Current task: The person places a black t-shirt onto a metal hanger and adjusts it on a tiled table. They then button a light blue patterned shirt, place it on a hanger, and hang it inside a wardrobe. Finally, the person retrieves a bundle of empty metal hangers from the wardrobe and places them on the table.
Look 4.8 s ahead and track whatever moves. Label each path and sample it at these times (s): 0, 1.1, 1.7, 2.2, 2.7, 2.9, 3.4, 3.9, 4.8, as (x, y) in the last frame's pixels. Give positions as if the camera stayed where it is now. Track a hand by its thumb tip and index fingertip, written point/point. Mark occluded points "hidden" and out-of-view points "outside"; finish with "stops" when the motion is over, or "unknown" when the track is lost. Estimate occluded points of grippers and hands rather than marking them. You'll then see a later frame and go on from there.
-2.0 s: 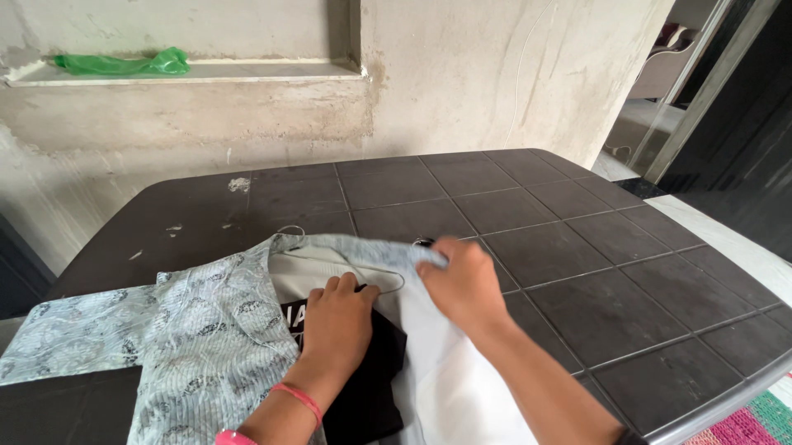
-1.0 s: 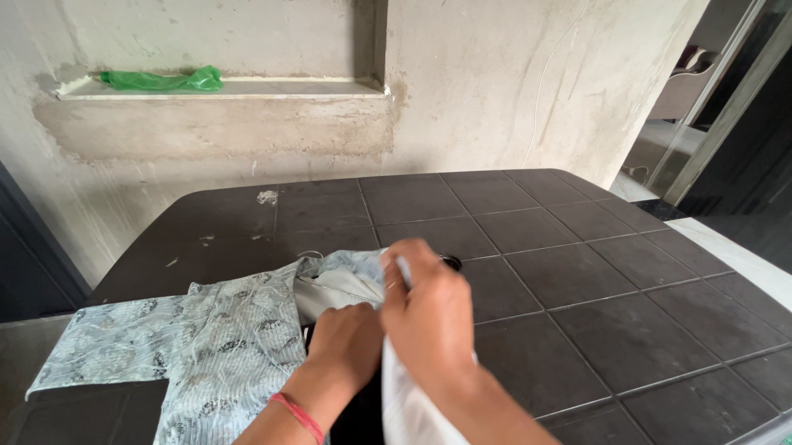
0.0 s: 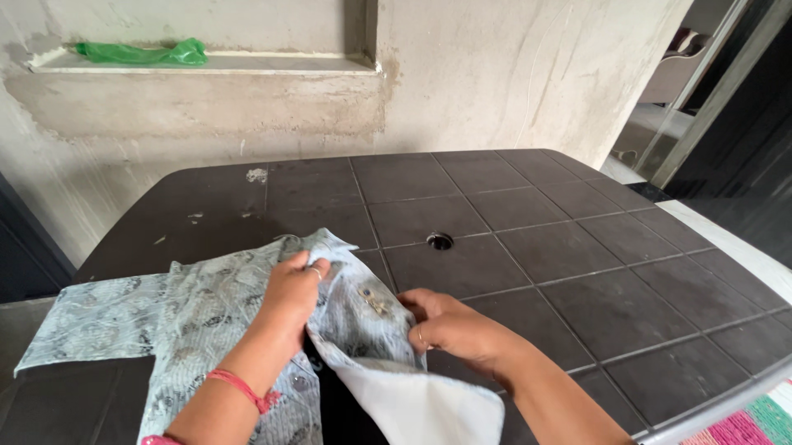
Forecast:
light blue patterned shirt: (297, 352) (305, 371) (288, 351) (291, 347) (285, 347) (279, 346) (275, 349) (272, 336) (285, 343)
metal wire hanger: (287, 242) (287, 242) (288, 249) (289, 254) (277, 245) (278, 249) (276, 241) (266, 224) (268, 224)
black printed t-shirt: (340, 408) hidden hidden hidden hidden hidden hidden (280, 296) (282, 296)
left hand: (324, 261)/(326, 257) (310, 290)/(296, 294) (283, 255)/(286, 250) (284, 263)/(299, 261) (259, 257)/(258, 253) (271, 252)/(261, 246) (271, 249)/(266, 246) (257, 191)/(260, 209) (266, 191)/(258, 202)
right hand: (414, 344)/(390, 308) (489, 241)/(477, 225) (325, 293)/(325, 293) (327, 313)/(323, 303) (306, 316)/(313, 308) (291, 316)/(306, 300) (267, 344)/(280, 326) (248, 368)/(266, 346) (283, 347)/(326, 336)

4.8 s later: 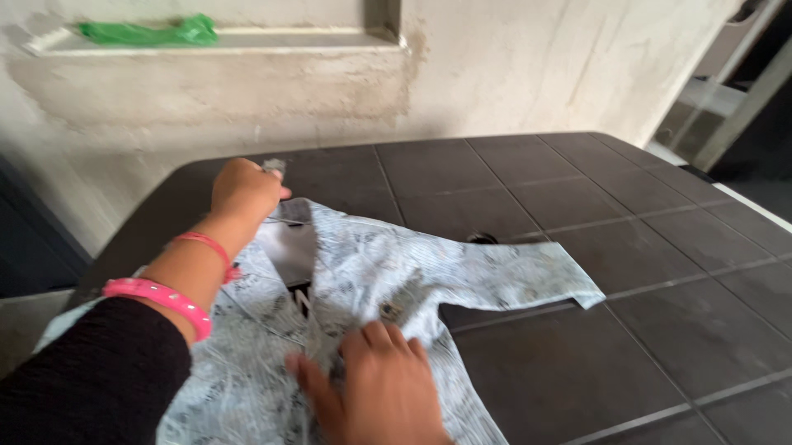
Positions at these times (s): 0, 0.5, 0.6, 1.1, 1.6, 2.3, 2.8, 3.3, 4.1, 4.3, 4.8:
light blue patterned shirt: (303, 358) (303, 369) (301, 369) (296, 389) (305, 410) (327, 439) (338, 441) outside outside outside outside
left hand: (278, 178)/(271, 190) (273, 310)/(275, 274) (279, 354)/(289, 318) (270, 396)/(275, 353) outside/(295, 404) outside outside outside outside outside outside
right hand: (299, 374)/(351, 356) (310, 370)/(333, 354) (313, 362)/(329, 352) (309, 371)/(338, 360) (310, 439)/(329, 411) outside/(385, 435) outside outside outside outside outside

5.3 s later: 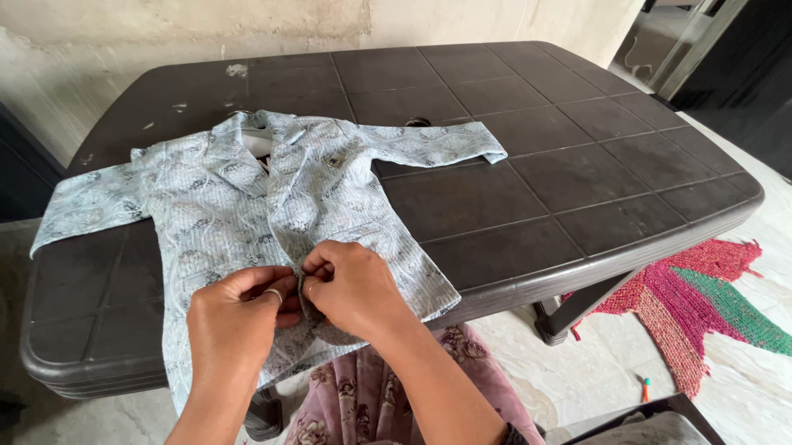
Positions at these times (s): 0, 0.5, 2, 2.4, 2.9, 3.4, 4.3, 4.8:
left hand: (282, 281)/(292, 268) (288, 289)/(289, 291) (287, 310)/(282, 275) (291, 298)/(282, 281) (271, 241)/(270, 222) (276, 238)/(276, 225) (280, 239)/(276, 235) (278, 246)/(278, 228)
right hand: (308, 285)/(309, 273) (311, 291)/(308, 284) (307, 296)/(308, 276) (304, 281)/(311, 278) (293, 284)/(315, 280) (286, 238)/(299, 234) (291, 225)/(294, 227) (289, 235)/(292, 227)

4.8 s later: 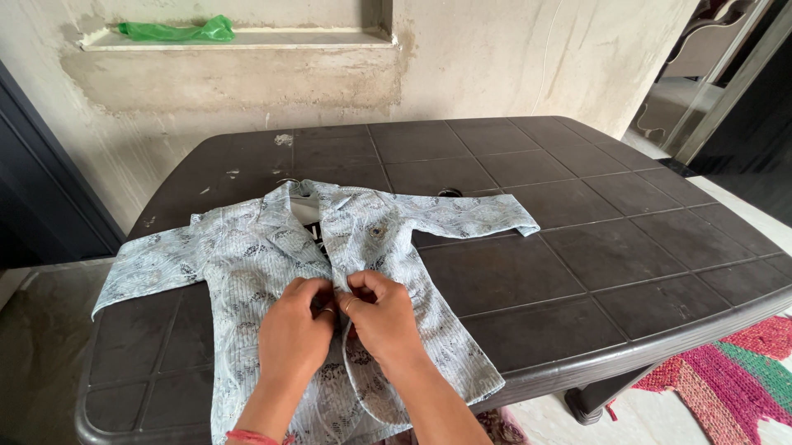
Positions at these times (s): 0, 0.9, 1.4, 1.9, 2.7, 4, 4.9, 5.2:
left hand: (328, 307)/(328, 289) (315, 299)/(325, 283) (316, 301)/(323, 285) (328, 298)/(327, 282) (323, 299)/(324, 295) (324, 300)/(323, 301) (319, 305)/(321, 303) (329, 320)/(324, 302)
right hand: (341, 297)/(342, 288) (344, 292)/(337, 287) (338, 302)/(338, 295) (340, 303)/(343, 296) (338, 308)/(341, 298) (339, 314)/(341, 305) (335, 313)/(345, 316) (341, 314)/(346, 300)

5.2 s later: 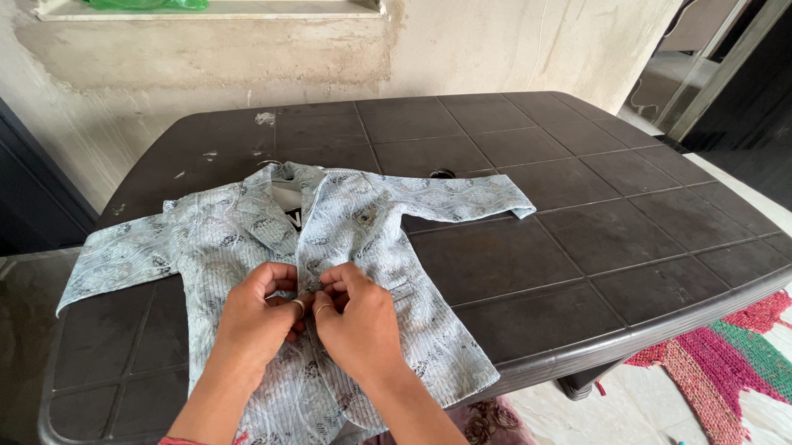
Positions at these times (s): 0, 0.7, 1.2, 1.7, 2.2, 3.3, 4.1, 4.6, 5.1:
left hand: (308, 303)/(303, 283) (299, 294)/(298, 277) (289, 288)/(274, 252) (303, 291)/(300, 261) (293, 292)/(300, 267) (286, 244)/(270, 222) (292, 256)/(305, 230) (292, 252)/(305, 230) (324, 262)/(319, 236)
right hand: (320, 296)/(325, 281) (324, 302)/(325, 284) (328, 297)/(323, 282) (336, 292)/(324, 279) (316, 269)/(302, 249) (297, 233)/(314, 207) (315, 242)/(334, 215) (343, 246)/(353, 228) (355, 236)/(362, 220)

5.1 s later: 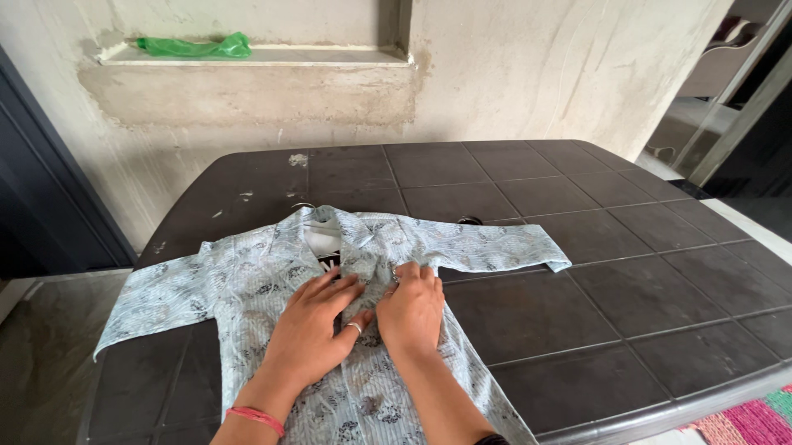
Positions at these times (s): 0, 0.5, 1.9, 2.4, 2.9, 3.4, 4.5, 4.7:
left hand: (367, 317)/(361, 288) (365, 317)/(359, 287) (362, 319)/(355, 289) (362, 317)/(355, 288) (361, 318)/(354, 292) (364, 318)/(354, 292) (334, 296)/(321, 271) (334, 283)/(327, 263)
right hand: (395, 288)/(401, 272) (409, 288)/(403, 273) (411, 295)/(412, 295) (411, 287)/(415, 294) (412, 288)/(417, 295) (411, 293)/(418, 300) (346, 313)/(349, 286) (348, 322)/(355, 289)

